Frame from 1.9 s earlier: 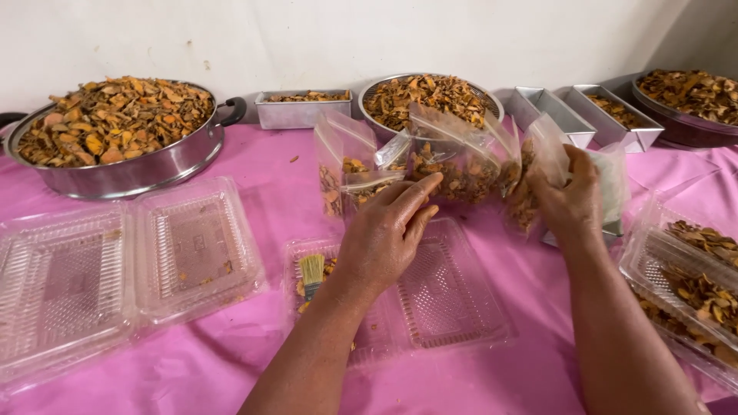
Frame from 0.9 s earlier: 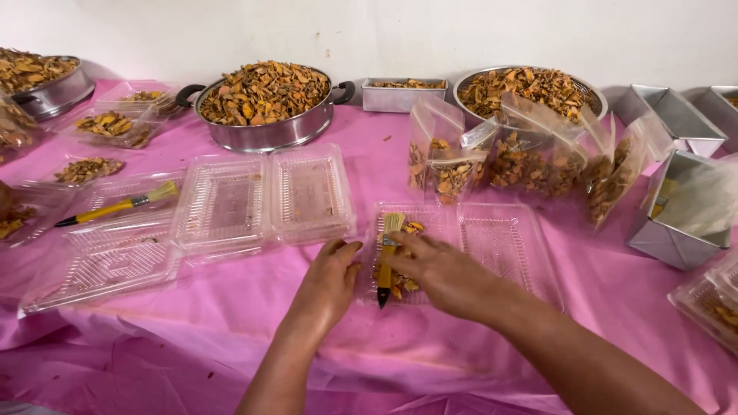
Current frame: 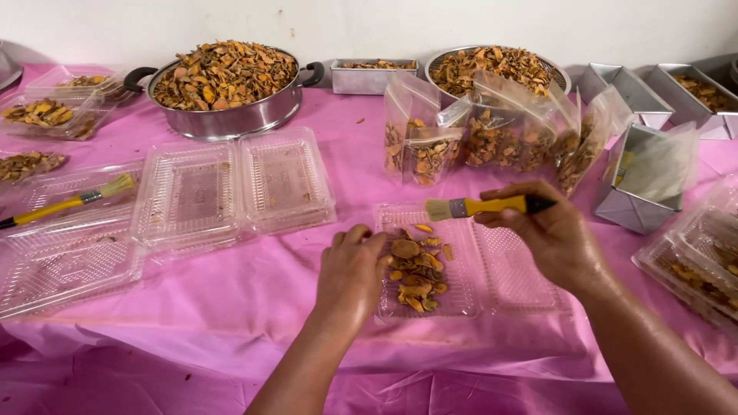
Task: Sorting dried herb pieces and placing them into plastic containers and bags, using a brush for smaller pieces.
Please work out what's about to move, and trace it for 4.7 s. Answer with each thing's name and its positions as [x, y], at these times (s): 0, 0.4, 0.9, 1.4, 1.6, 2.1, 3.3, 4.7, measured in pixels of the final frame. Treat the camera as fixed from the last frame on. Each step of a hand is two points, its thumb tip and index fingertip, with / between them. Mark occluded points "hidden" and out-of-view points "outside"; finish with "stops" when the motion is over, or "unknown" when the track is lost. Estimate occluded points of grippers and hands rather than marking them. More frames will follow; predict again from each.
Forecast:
yellow-handled brush: [490, 206] [496, 211] [509, 248] [513, 241] [519, 238] [670, 255] [603, 278] [666, 301]
round orange herb slice: [405, 248] [408, 247] [408, 242] [429, 244] [438, 254] hidden hidden [509, 257]
left hand: [391, 262]/[386, 241] [404, 254]/[404, 252] [408, 246]/[417, 226] [416, 254]/[417, 219] [424, 262]/[429, 217] [501, 234]/[513, 225] [426, 237]/[432, 229] [392, 252]/[404, 270]
right hand: [504, 213]/[500, 198] [513, 220]/[507, 203] [530, 261]/[526, 240] [532, 245]/[529, 235] [552, 237]/[544, 232] outside/[713, 262] [635, 288]/[637, 274] [726, 324]/[708, 313]

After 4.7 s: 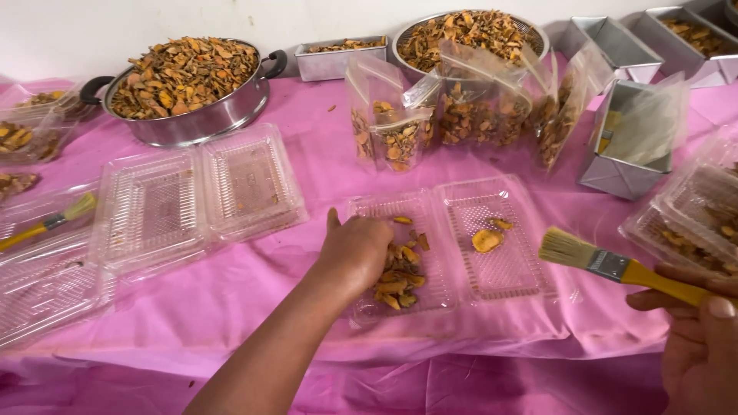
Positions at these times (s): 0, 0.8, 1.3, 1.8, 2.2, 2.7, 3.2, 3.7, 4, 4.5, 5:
yellow-handled brush: [648, 277] [598, 280] [479, 267] [607, 243] [646, 267] [607, 266] [596, 267] [539, 237] [516, 264] [635, 262] [597, 268]
small brown herb piece: hidden hidden [401, 238] [456, 219] [519, 245] hidden hidden hidden hidden hidden hidden
left hand: [363, 248]/[377, 266] [398, 235]/[405, 241] [396, 236]/[401, 231] [457, 214]/[461, 217] [410, 244]/[420, 269] [378, 260]/[398, 261] [367, 261]/[385, 264] [419, 263]/[423, 228] [407, 250]/[409, 214] [486, 235]/[492, 235] [377, 238]/[387, 246]
right hand: [714, 296]/[695, 284] [639, 296]/[633, 283] [497, 274]/[495, 261] [648, 258]/[647, 251] [690, 283]/[698, 274] [646, 277]/[647, 270] [632, 277]/[634, 267] [567, 253]/[573, 238] [545, 264]/[543, 256] [679, 273]/[690, 239] [632, 279]/[632, 269]

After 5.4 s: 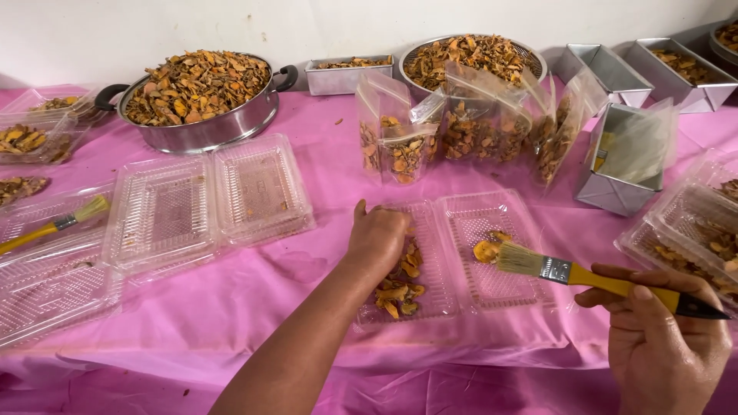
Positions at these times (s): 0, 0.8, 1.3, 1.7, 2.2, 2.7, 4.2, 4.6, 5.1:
yellow-handled brush: [602, 281] [576, 289] [636, 301] [592, 297] [548, 277] [561, 248] [489, 271] [538, 251] [647, 278]
thin dark herb piece: hidden hidden hidden hidden hidden hidden [410, 249] [430, 266] [481, 235]
left hand: [386, 237]/[404, 245] [446, 235]/[445, 226] [394, 270]/[404, 287] [388, 259]/[417, 269] [418, 254]/[416, 251] [442, 266]/[445, 256] [408, 242]/[409, 236] [420, 257]/[426, 253] [423, 240]/[430, 258]
right hand: [639, 289]/[639, 280] [606, 300]/[612, 291] [690, 318]/[682, 304] [628, 307]/[628, 299] [578, 295]/[579, 277] [588, 273]/[590, 255] [503, 292]/[502, 278] [576, 272]/[574, 264] [703, 302]/[690, 291]

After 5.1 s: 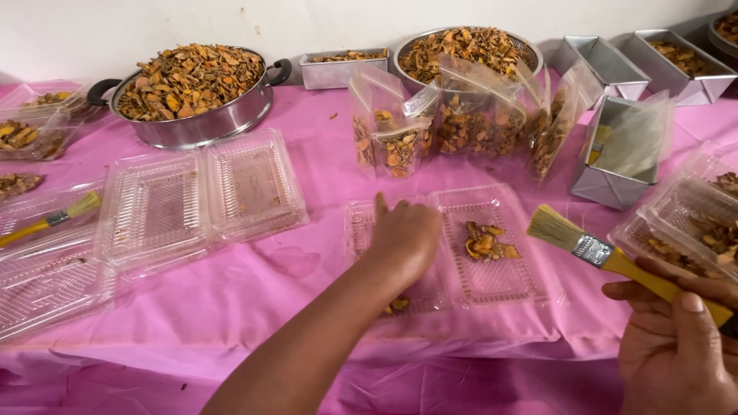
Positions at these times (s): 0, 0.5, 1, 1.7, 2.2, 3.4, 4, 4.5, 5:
yellow-handled brush: [637, 272] [587, 283] [567, 283] [534, 279] [455, 269] [580, 274] [489, 252] [487, 240] [582, 240]
oval orange herb slice: hidden hidden hidden [386, 239] [390, 240] [511, 285] stops
small orange herb piece: hidden hidden hidden hidden hidden hidden hidden [400, 235] [453, 229]
left hand: [414, 235]/[421, 253] [380, 287]/[397, 249] [383, 270]/[392, 268] [383, 245]/[398, 250] [396, 231]/[397, 222] [381, 272]/[391, 277] [391, 242]/[406, 236] [398, 237]/[404, 235] [456, 233]/[457, 233]
right hand: [691, 295]/[679, 284] [625, 296]/[621, 293] [603, 297]/[597, 289] [561, 298]/[561, 281] [464, 280]/[464, 271] [624, 289]/[626, 285] [510, 260]/[506, 250] [512, 249]/[510, 239] [612, 250]/[619, 245]

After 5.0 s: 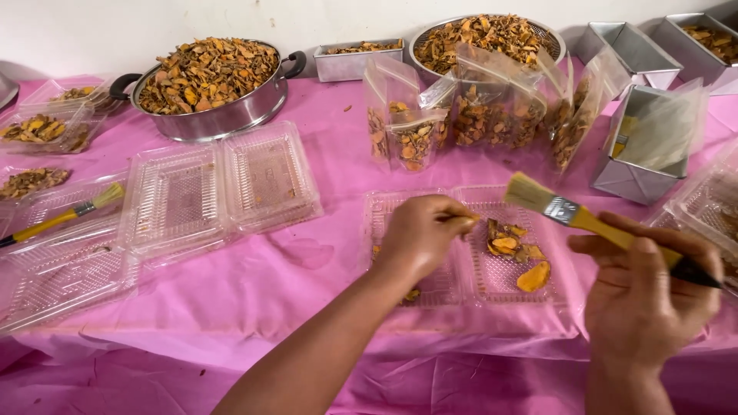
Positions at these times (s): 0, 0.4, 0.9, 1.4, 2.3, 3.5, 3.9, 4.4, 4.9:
yellow-handled brush: [607, 231] [657, 255] [601, 265] [502, 276] [646, 261] [588, 274] [493, 266] [523, 250] [656, 265]
small orange herb piece: [470, 220] [475, 251] stops
left hand: [474, 224]/[475, 223] [443, 246]/[467, 240] [418, 258]/[423, 265] [429, 235]/[435, 228] [417, 244]/[420, 264] [369, 249]/[421, 222] [415, 236]/[422, 235] [431, 238]/[433, 228] [506, 227]/[509, 225]
right hand: [640, 241]/[648, 236] [700, 268]/[704, 263] [633, 276]/[637, 268] [526, 286]/[521, 277] [694, 275]/[703, 266] [624, 288]/[625, 277] [519, 280]/[514, 269] [559, 260]/[553, 254] [726, 288]/[711, 275]

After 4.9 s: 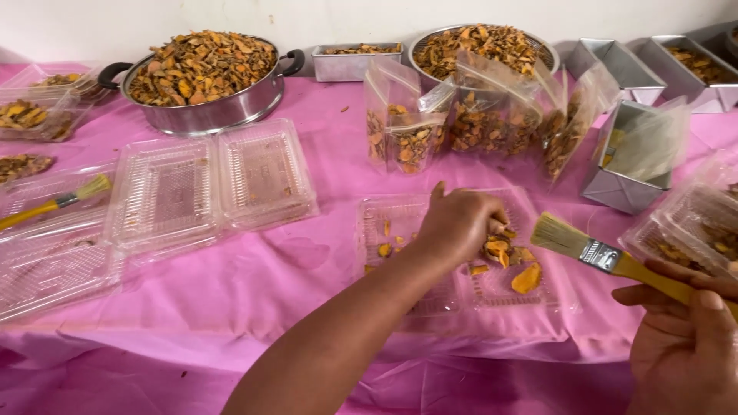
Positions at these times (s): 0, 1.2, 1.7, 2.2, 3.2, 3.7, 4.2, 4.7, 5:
yellow-handled brush: [643, 273] [597, 286] [502, 266] [507, 256] [654, 278] [590, 280] [594, 283] [600, 287] [592, 288]
left hand: [499, 232]/[503, 230] [390, 281]/[395, 272] [422, 242]/[423, 229] [417, 240]/[415, 233] [489, 250]/[493, 263] [408, 254]/[417, 252] [396, 254]/[410, 253] [409, 247]/[412, 241] [402, 259]/[400, 252]
right hand: [709, 296]/[695, 284] [644, 296]/[638, 295] [533, 278]/[525, 268] [536, 264]/[532, 257] [691, 292]/[693, 283] [618, 290]/[620, 285] [627, 294]/[628, 285] [635, 296]/[631, 291] [623, 296]/[624, 289]

